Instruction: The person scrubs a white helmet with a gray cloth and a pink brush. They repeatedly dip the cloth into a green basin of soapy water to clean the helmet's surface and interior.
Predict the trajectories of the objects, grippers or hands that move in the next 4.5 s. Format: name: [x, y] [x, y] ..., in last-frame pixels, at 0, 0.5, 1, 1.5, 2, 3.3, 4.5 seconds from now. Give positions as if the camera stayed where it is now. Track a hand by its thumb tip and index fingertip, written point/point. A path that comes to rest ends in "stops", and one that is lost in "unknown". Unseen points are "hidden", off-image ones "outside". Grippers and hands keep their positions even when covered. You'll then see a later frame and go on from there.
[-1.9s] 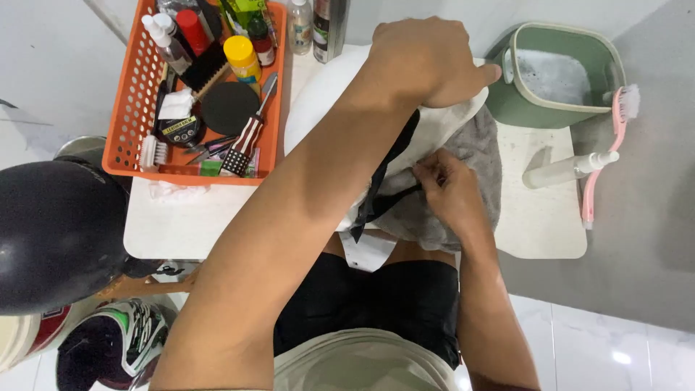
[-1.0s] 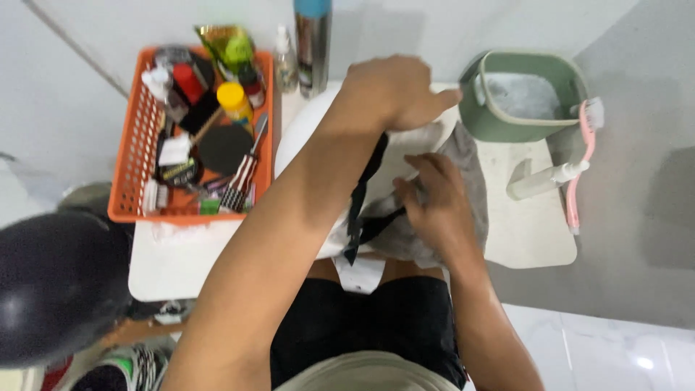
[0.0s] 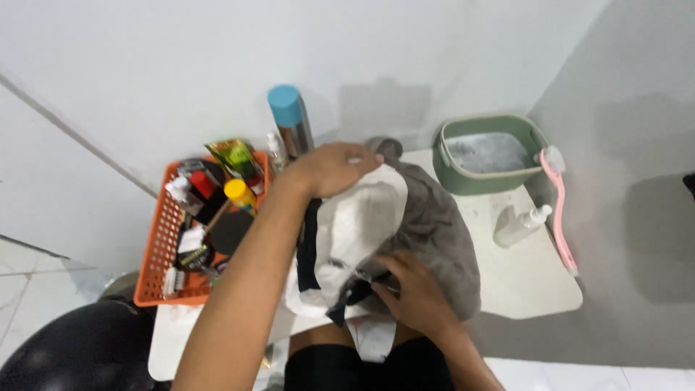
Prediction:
white helmet with black straps: [345, 237] [340, 240] [352, 248] [371, 269] [338, 252] [362, 239] [365, 239]
small clear toothbrush: [358, 274] [435, 232] [417, 178] [461, 213] hidden hidden hidden
left hand: [384, 156]/[374, 160] [375, 152]/[366, 155] [360, 158]/[357, 157] [307, 229]/[326, 199] [363, 172]/[371, 163] [427, 177]/[426, 163] [429, 194]/[428, 168]
right hand: [375, 283]/[373, 261] [414, 247]/[415, 240] [390, 199]/[411, 183] [434, 228]/[449, 241] [418, 245]/[414, 247] [419, 287]/[411, 290] [418, 263]/[414, 262]

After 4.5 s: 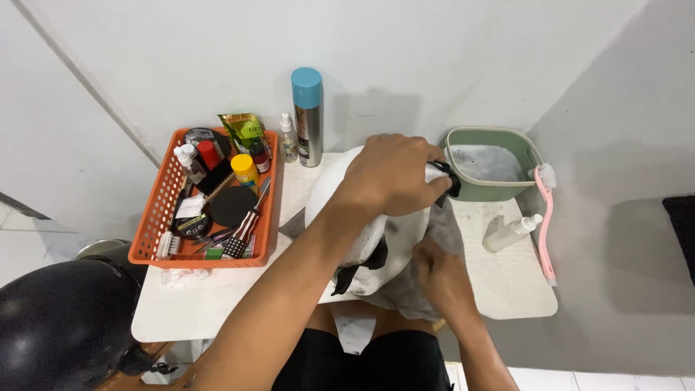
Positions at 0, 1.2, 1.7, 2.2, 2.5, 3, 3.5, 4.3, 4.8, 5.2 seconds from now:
small clear toothbrush: hidden [401, 272] [460, 240] [530, 202] [509, 188] [481, 170] hidden hidden [440, 210] [441, 229]
left hand: [440, 183]/[439, 161] [458, 173]/[455, 160] [457, 172]/[452, 156] [452, 166]/[450, 155] [451, 167]/[443, 151] [434, 155]/[426, 145] [437, 162]/[432, 148] [439, 164]/[436, 149] [444, 166]/[440, 150] [446, 168]/[441, 152]
right hand: [414, 254]/[408, 253] [418, 271]/[405, 268] [406, 261]/[402, 262] [537, 214]/[537, 219] [488, 155]/[486, 159] [491, 169]/[488, 172] [413, 239]/[409, 235] [426, 227]/[422, 225] [435, 219]/[430, 214] [453, 229]/[449, 231]

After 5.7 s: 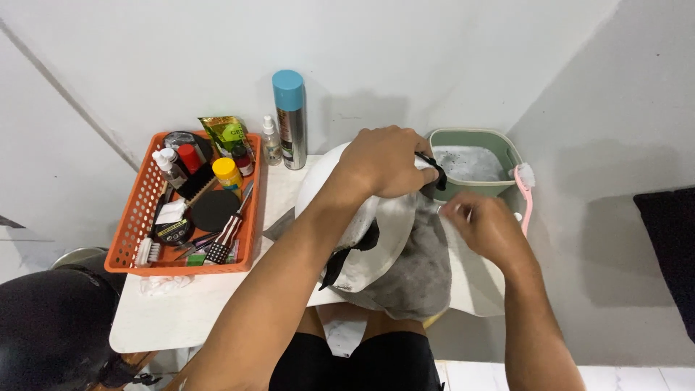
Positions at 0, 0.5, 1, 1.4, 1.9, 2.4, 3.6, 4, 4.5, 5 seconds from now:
small clear toothbrush: [441, 207] [444, 198] [437, 205] [421, 231] [402, 262] [384, 292] [367, 301] [374, 296] [369, 294] [364, 292]
right hand: [448, 216]/[446, 216] [446, 208]/[446, 206] [446, 218]/[446, 216] [403, 262]/[399, 254] [407, 284]/[399, 288] [406, 297]/[399, 299] [384, 306]/[377, 305] [384, 306]/[375, 302] [377, 266]/[374, 270] [388, 259]/[384, 265]

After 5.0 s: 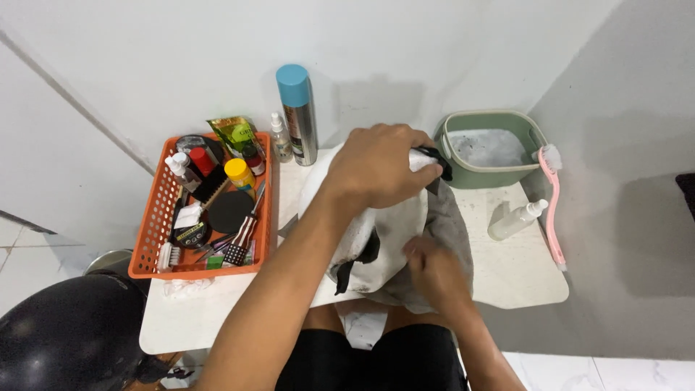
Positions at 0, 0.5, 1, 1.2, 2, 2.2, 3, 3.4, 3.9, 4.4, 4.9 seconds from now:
small clear toothbrush: [383, 286] [377, 285] [396, 250] [402, 238] hidden hidden [434, 236] hidden hidden hidden hidden
left hand: [435, 165]/[431, 145] [443, 166]/[438, 147] [440, 169]/[437, 148] [442, 165]/[438, 146] [451, 166]/[444, 146] [451, 166]/[443, 144] [448, 163]/[443, 150] [446, 164]/[430, 170] [441, 163]/[420, 165] [443, 163]/[440, 146] [444, 162]/[439, 141]
right hand: [407, 252]/[403, 258] [383, 277]/[386, 291] [424, 237]/[422, 237] [417, 240]/[411, 239] [430, 211]/[426, 214] [421, 211]/[419, 215] [441, 252]/[435, 250] [413, 258]/[416, 270] [408, 257]/[401, 264] [411, 256]/[406, 255] [424, 256]/[418, 253]

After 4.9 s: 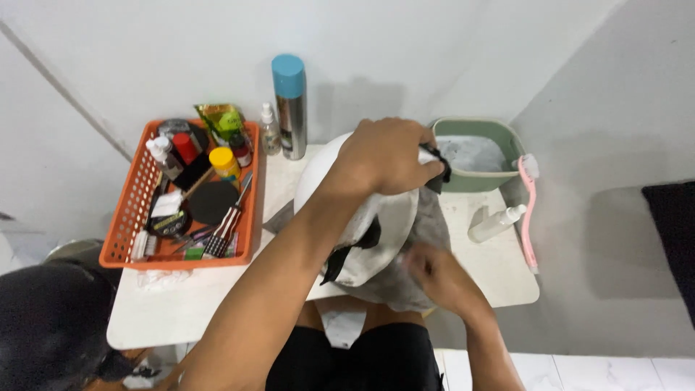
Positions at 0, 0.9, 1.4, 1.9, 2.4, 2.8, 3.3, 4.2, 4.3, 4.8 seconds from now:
small clear toothbrush: hidden [460, 146] [416, 206] [399, 235] [382, 265] [403, 241] hidden hidden hidden [437, 204]
right hand: [411, 257]/[404, 254] [470, 150]/[468, 150] [424, 223]/[417, 222] [403, 250]/[397, 255] [384, 263]/[383, 268] [409, 253]/[401, 255] [416, 259]/[406, 261] [421, 270]/[415, 274] [420, 269]/[415, 275] [442, 209]/[439, 212]

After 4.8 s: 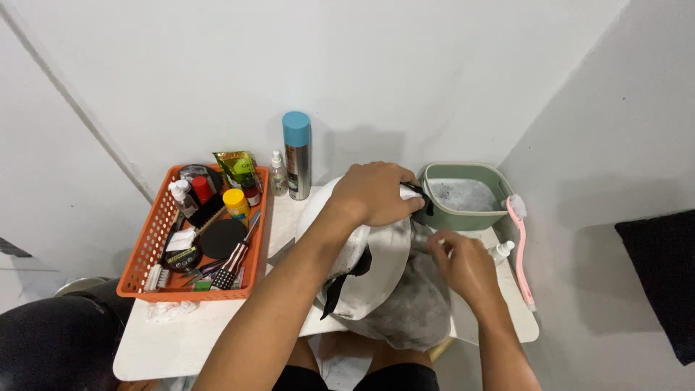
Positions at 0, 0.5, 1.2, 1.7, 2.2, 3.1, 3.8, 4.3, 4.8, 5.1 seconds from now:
small clear toothbrush: [427, 241] [402, 271] [364, 317] [389, 303] [393, 281] [400, 244] hidden hidden [384, 302] [389, 301]
right hand: [432, 246]/[430, 249] [415, 269]/[412, 275] [370, 316]/[373, 335] [397, 321]/[393, 324] [383, 294]/[386, 302] [404, 254]/[400, 258] [394, 298]/[388, 299] [397, 295]/[390, 296] [399, 300]/[395, 303] [396, 305]/[399, 313]

